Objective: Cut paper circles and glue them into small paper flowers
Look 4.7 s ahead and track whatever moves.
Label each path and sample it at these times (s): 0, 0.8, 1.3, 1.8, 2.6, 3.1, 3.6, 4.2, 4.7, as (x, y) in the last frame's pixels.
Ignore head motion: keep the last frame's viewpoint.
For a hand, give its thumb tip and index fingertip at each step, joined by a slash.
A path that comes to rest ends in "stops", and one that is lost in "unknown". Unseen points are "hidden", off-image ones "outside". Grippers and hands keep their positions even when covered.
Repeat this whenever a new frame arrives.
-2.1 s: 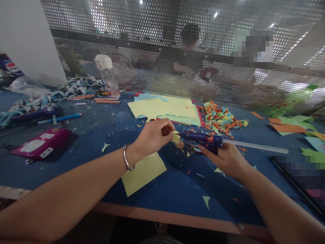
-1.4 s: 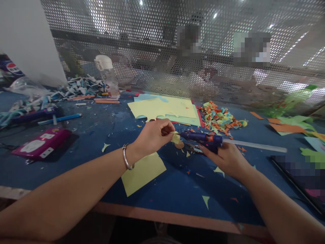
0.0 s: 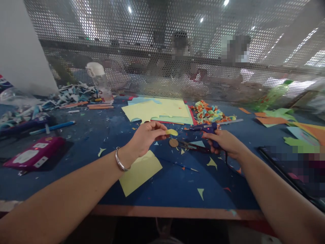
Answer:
dark blue hot glue gun: (207, 130) (200, 134) stops
small yellow and blue paper flower piece: (172, 132) (182, 138) (181, 140) (182, 144) (182, 144) (179, 152) stops
left hand: (167, 132)/(165, 131) (181, 142)/(176, 142) (183, 146)/(177, 137) (184, 147)/(181, 146) (170, 126)/(169, 127) (164, 140)/(164, 139) (176, 146)/(175, 138) (156, 160)/(149, 153) (153, 167)/(154, 153)
right hand: (201, 134)/(207, 140) (185, 144)/(187, 149) (185, 147)/(185, 152) (186, 148)/(186, 153) (186, 148)/(188, 152) (188, 146)/(194, 152) (190, 146)/(193, 147) (193, 151)/(195, 151) (193, 153)/(196, 155)

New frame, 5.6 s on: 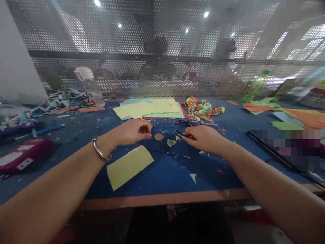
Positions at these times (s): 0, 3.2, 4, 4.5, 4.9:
brown round disc template: (158, 137) (158, 129) (162, 121) (162, 120) (158, 117)
large yellow paper sheets with cutouts: (144, 109) (139, 85) (149, 96) (149, 101) (149, 98)
left hand: (151, 136)/(148, 136) (144, 100)/(153, 100) (157, 109)/(161, 110) (164, 117)/(163, 113) (160, 114)/(161, 113)
right hand: (186, 139)/(189, 140) (159, 135)/(158, 127) (162, 127)/(162, 116) (162, 126)/(162, 115) (164, 125)/(166, 115)

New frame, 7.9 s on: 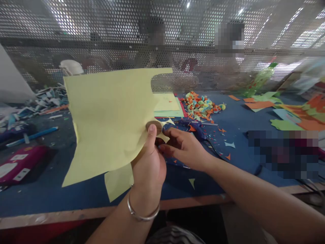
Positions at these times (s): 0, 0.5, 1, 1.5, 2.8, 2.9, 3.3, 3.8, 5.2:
brown round disc template: (154, 127) (153, 127) (151, 125) (153, 126) (150, 125) (153, 126) (153, 121) (156, 126) (159, 128)
large yellow paper sheets with cutouts: (112, 121) (116, 126) (117, 127) (115, 131) (111, 131) (115, 126) (118, 112) (124, 117) (133, 104)
small dark red snips: (162, 142) (164, 147) (167, 146) (169, 142) (178, 134) (179, 135) (176, 126) (169, 127) (171, 128)
left hand: (157, 124)/(151, 124) (154, 122)/(147, 122) (150, 122)/(142, 121) (152, 121)/(143, 120) (153, 121)/(146, 121) (155, 119)/(150, 120) (156, 117)/(151, 117) (158, 123)/(154, 123) (163, 126)/(159, 122)
right hand: (162, 147)/(168, 144) (161, 147)/(166, 147) (163, 145)/(168, 141) (166, 139)/(163, 130) (175, 121)/(166, 129) (176, 120)/(166, 128) (172, 124)/(168, 130) (168, 128)/(167, 133) (167, 131)/(174, 138)

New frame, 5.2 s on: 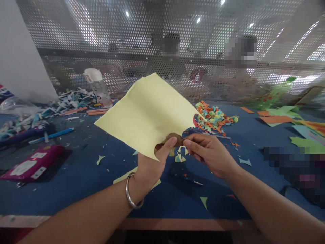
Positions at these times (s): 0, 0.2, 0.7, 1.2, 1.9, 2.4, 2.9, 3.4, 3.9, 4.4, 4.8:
brown round disc template: (174, 140) (175, 139) (177, 140) (177, 142) (170, 139) (177, 145) (165, 137) (168, 138) (172, 141) (175, 143) (175, 143)
large yellow paper sheets with cutouts: (150, 114) (147, 112) (153, 116) (154, 115) (148, 114) (153, 120) (153, 113) (147, 123) (159, 120) (168, 118) (171, 115)
small dark red snips: (187, 141) (188, 141) (189, 142) (190, 144) (192, 145) (198, 139) (195, 137) (192, 143) (189, 147) stops
left hand: (178, 137)/(174, 133) (179, 138)/(174, 129) (181, 139)/(179, 133) (183, 141)/(180, 130) (176, 137)/(167, 122) (183, 143)/(177, 137) (173, 135)/(168, 140) (174, 137)/(172, 136) (177, 139)/(177, 140) (181, 143)/(180, 143) (180, 143)/(179, 144)
right hand: (182, 143)/(187, 151) (184, 140)/(188, 151) (184, 140)/(188, 150) (184, 142)/(191, 152) (186, 140)/(185, 148) (180, 148)/(186, 146) (181, 140)/(184, 142) (189, 136)/(181, 141) (184, 139)/(183, 153) (183, 139)/(185, 154) (184, 138)/(187, 155)

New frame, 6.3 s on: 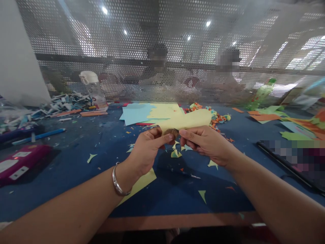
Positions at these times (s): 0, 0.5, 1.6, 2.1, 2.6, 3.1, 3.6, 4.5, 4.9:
large yellow paper sheets with cutouts: (188, 121) (188, 119) (185, 121) (180, 125) (180, 130) (181, 135) (182, 141) (184, 147) (185, 149)

